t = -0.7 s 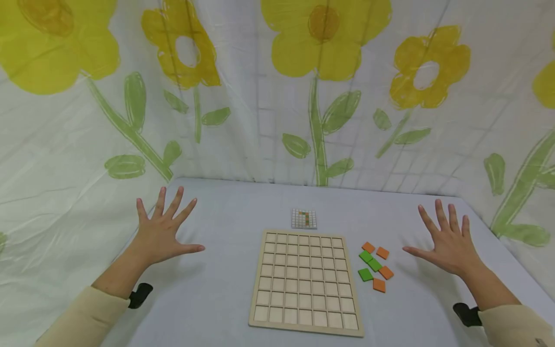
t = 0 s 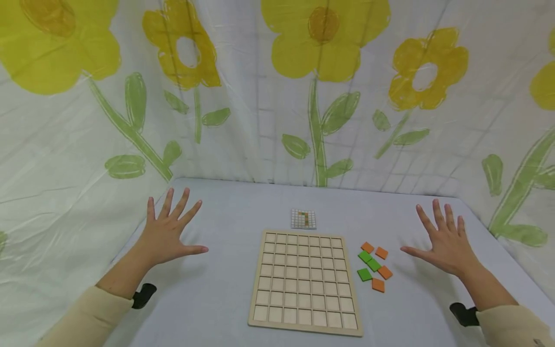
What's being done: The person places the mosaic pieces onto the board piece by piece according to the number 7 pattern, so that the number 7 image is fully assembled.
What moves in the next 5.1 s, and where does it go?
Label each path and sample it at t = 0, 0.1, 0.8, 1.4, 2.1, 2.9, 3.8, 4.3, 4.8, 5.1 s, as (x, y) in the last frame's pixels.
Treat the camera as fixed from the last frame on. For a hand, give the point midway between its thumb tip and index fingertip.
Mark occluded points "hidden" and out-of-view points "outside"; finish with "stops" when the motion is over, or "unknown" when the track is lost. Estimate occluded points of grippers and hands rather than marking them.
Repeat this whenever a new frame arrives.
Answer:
orange square mosaic tile: (378, 285) (378, 285) (378, 285) (378, 285) (378, 285) (377, 285) (371, 269) (347, 256) (322, 248) (308, 244)
left hand: (201, 225) (206, 228) (253, 245) unknown
right hand: (409, 228) (406, 229) (388, 248) (375, 275) (373, 286) (373, 288) (368, 270) (344, 258) (318, 250) (305, 246)

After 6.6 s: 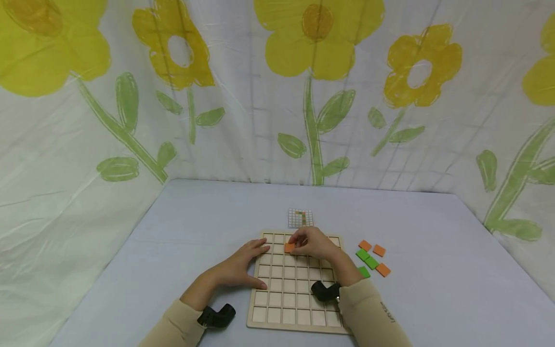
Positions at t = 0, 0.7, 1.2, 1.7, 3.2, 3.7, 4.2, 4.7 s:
right hand: (286, 249) (286, 249) (297, 247) (322, 252) (360, 274) stops

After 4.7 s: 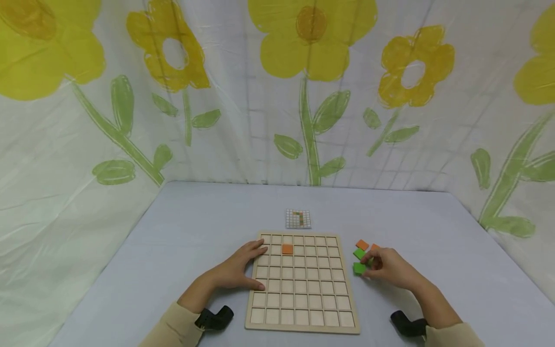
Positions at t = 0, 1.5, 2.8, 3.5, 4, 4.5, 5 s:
green square mosaic tile: (359, 268) (310, 247) (299, 248) stops
right hand: (359, 271) (309, 249) (297, 250) (297, 250) (296, 251) (296, 251) (300, 245)

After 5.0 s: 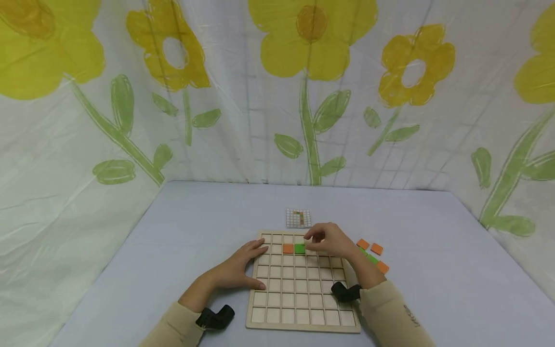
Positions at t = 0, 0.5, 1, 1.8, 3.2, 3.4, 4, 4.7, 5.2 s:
orange square mosaic tile: (382, 268) (382, 268) (382, 268) (382, 268) (381, 268) (381, 268) (384, 267) (372, 253) (346, 245)
right hand: (301, 245) (318, 245) (338, 248) (368, 258) (381, 271) (381, 271) (383, 271) (371, 256) (346, 247)

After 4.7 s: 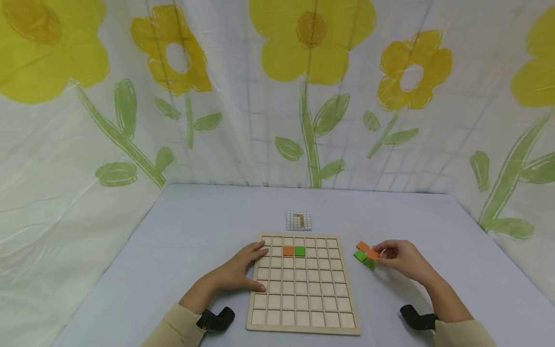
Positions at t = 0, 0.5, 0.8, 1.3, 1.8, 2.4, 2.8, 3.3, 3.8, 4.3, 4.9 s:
orange square mosaic tile: (372, 254) (346, 246) (333, 243) (318, 244) (310, 242) (311, 248) stops
right hand: (371, 257) (346, 248) (332, 245) (317, 246) (309, 245) (309, 250) (309, 251) (310, 250) (310, 250) (309, 251) (314, 248)

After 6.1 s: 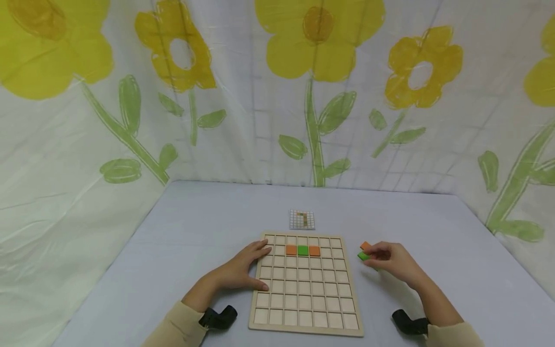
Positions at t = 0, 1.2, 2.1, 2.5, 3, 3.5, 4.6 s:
green square mosaic tile: hidden (375, 263) (367, 258) (354, 254) (338, 251) (326, 254) (316, 262)
right hand: (361, 258) (375, 268) (366, 261) (354, 257) (336, 254) (325, 256) (314, 263)

